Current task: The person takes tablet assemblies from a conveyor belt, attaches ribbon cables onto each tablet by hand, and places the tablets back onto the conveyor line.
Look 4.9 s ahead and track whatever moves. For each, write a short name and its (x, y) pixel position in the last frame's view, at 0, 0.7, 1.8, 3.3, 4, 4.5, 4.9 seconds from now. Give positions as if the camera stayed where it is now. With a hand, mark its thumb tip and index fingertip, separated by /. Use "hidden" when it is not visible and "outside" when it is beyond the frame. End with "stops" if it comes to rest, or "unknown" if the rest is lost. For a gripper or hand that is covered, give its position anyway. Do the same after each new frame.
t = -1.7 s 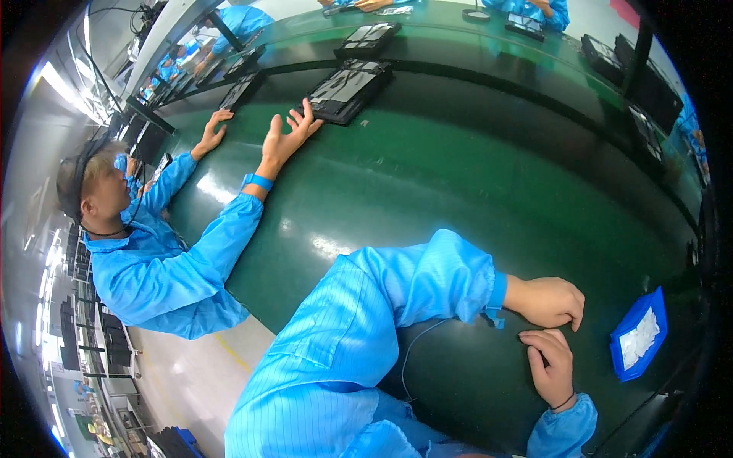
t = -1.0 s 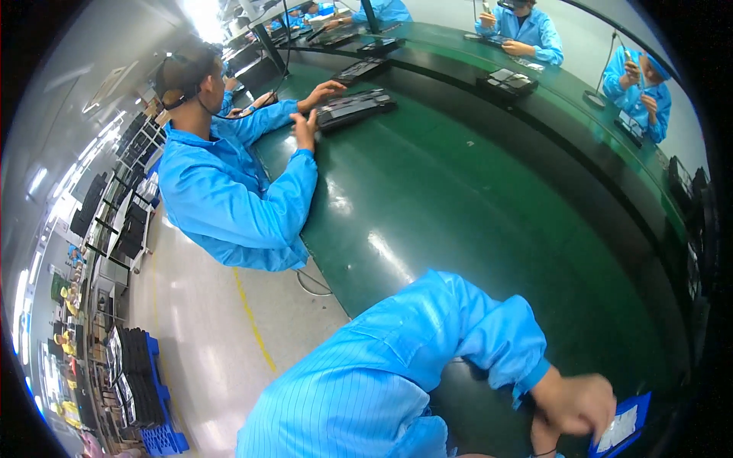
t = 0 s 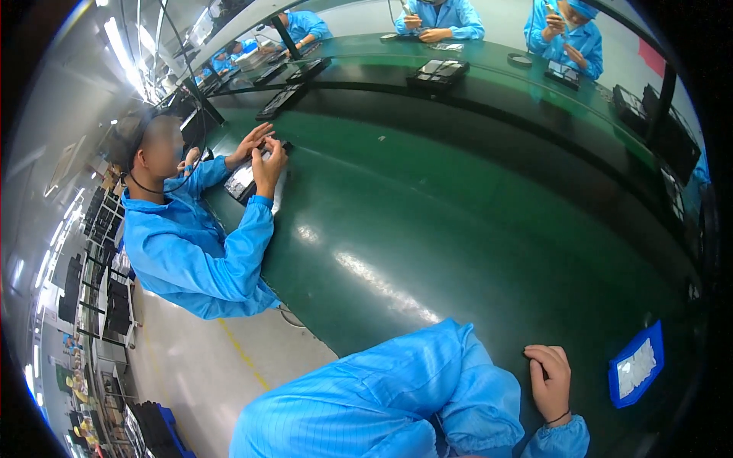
left hand: outside outside (494, 428)/(499, 428) (496, 433)/(499, 427) stops

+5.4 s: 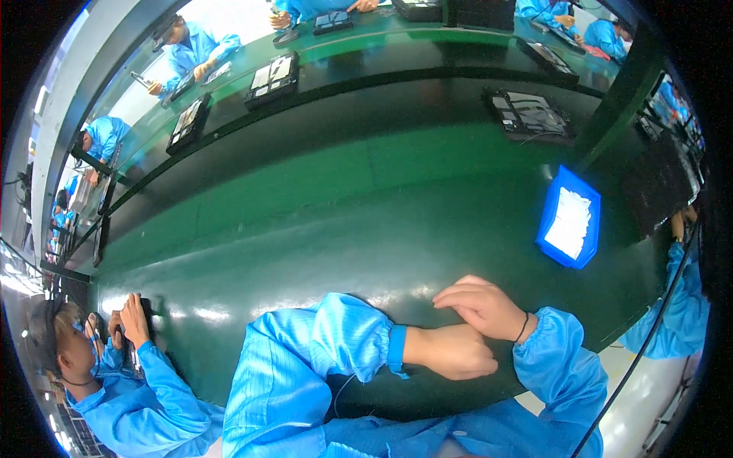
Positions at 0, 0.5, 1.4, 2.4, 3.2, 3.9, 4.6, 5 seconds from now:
open tablet assembly in black frame: (529, 114) (529, 114) (529, 114) (529, 114) (459, 121) (447, 121) (427, 275) (444, 281)
left hand: (480, 376)/(475, 366) (479, 375)/(475, 366) (480, 377)/(475, 367) (480, 376)/(482, 373) (414, 108)/(391, 118) (403, 110)/(407, 110) (409, 204)/(417, 193) (442, 276)/(430, 271)

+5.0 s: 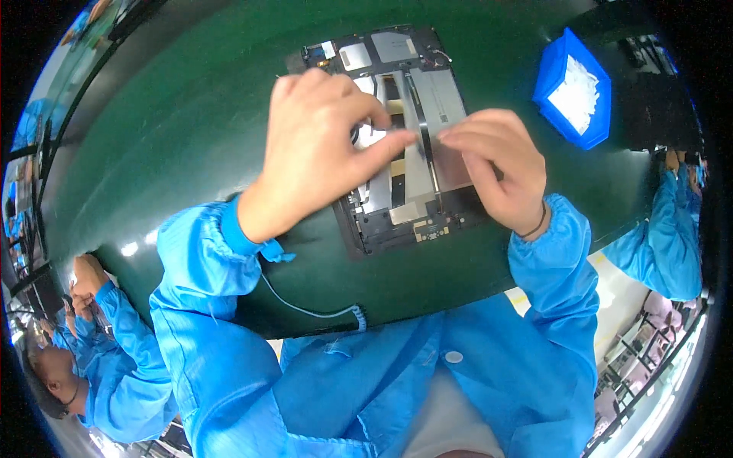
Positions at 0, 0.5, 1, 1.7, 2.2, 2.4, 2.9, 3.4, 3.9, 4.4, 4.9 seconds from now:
wide black ribbon cable with gold bands: (395, 143) (406, 223) (411, 269) (401, 148) (407, 134) (405, 129) (364, 117) stops
narrow black ribbon cable: (424, 132) (424, 132) (424, 132) (424, 132) (424, 132) (424, 132) (415, 129) (437, 241) (457, 214) (426, 139) (432, 140)
left hand: (393, 130)/(374, 123) (373, 218)/(399, 209) (378, 252)/(395, 245) (388, 141)/(383, 131) (395, 132)/(396, 85) (402, 116)/(398, 64) (396, 135)/(390, 112) (402, 219)/(425, 223) (414, 193)/(425, 189) (413, 141)/(406, 130) (422, 144)/(421, 135)
right hand: (469, 153)/(449, 142) (419, 197)/(407, 177) (456, 135)/(461, 130) (463, 176)/(450, 161) (440, 207)/(418, 178) (440, 157)/(418, 127) (472, 131)/(475, 79) (439, 199)/(435, 175) (569, 104)/(573, 97) (455, 215)/(447, 200) (455, 217)/(447, 203)

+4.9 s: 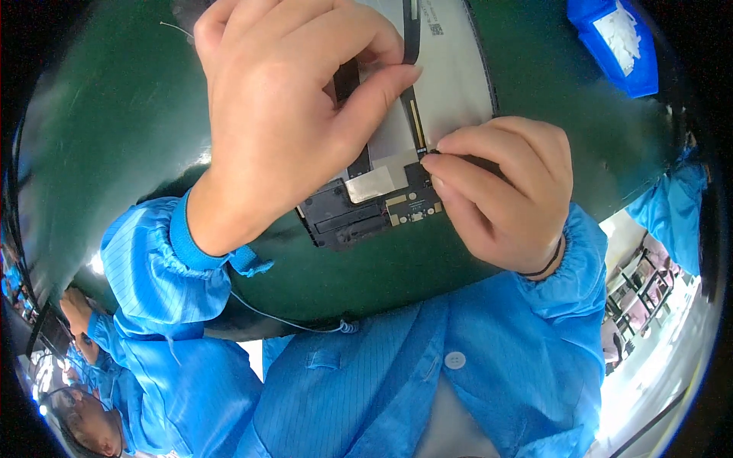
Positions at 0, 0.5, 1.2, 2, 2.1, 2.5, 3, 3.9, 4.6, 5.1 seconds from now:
open tablet assembly in black frame: (384, 120) (384, 120) (384, 120) (384, 120) (384, 120) (323, 72) hidden hidden hidden hidden
narrow black ribbon cable: (409, 71) (406, 73) (402, 79) (354, 54) (342, 44) (325, 45) (325, 45) hidden hidden hidden
left hand: (393, 79)/(388, 66) (393, 75)/(383, 62) (379, 72)/(371, 59) (337, 82)/outside (307, 71)/outside (269, 164)/(218, 111) (147, 19)/(158, 4) outside outside outside
right hand: (454, 178)/(441, 164) (453, 180)/(441, 165) (445, 182)/(437, 168) (393, 179)/(385, 128) (384, 127)/(368, 57) (377, 82)/(411, 13) outside (376, 141)/(358, 123) (366, 148)/(347, 135) (369, 151)/(348, 132)

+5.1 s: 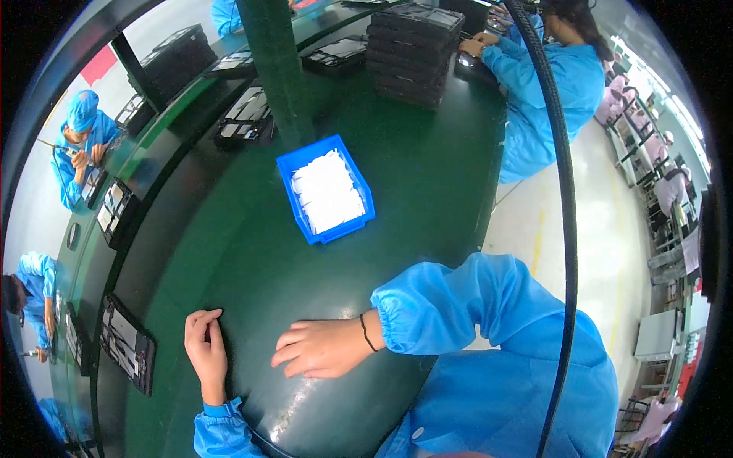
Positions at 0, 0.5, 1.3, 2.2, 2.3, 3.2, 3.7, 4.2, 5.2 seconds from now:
open tablet assembly in black frame: (246, 116) (246, 116) (246, 116) (246, 116) (246, 116) (215, 158) (192, 179) (261, 353) (284, 390)
wide black ribbon cable with gold bands: hidden hidden hidden hidden hidden hidden hidden (248, 387) (313, 423)
left hand: (213, 322)/(217, 314) (216, 321)/(220, 313) (216, 321)/(220, 313) (221, 309)/(224, 299) (222, 306)/(225, 297) (181, 196)/(184, 203) (172, 219)/(168, 201) (189, 341)/(183, 310) (307, 415)/(305, 410)
right hand: (313, 377)/(295, 376) (312, 374)/(297, 375) (314, 374)/(296, 375) (317, 363)/(298, 364) (318, 363)/(299, 364) (305, 376)/(295, 377) (309, 369)/(300, 371) (344, 375)/(319, 380) (318, 365)/(298, 372)

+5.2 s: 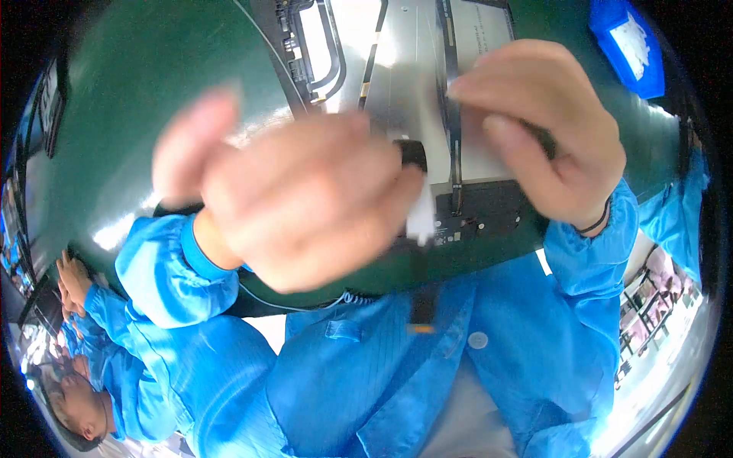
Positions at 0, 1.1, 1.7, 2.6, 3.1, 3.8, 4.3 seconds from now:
wide black ribbon cable with gold bands: (421, 218) (412, 97) (417, 90) (404, 117) stops
narrow black ribbon cable: (451, 92) (451, 92) (451, 92) (467, 223) (439, 280) (443, 118) (462, 110)
left hand: (386, 180)/(406, 169) (390, 100)/(384, 69) (387, 72)/outside (438, 173)/(449, 152) (439, 243)/(440, 227) (432, 123)/(417, 114) (442, 121)/(431, 117)
right hand: (509, 124)/(476, 97) (638, 69)/(636, 49) (471, 222)/(431, 148) (495, 165)/(478, 141) (468, 172)/(467, 167) (476, 212)/(473, 199) (478, 218)/(471, 206)

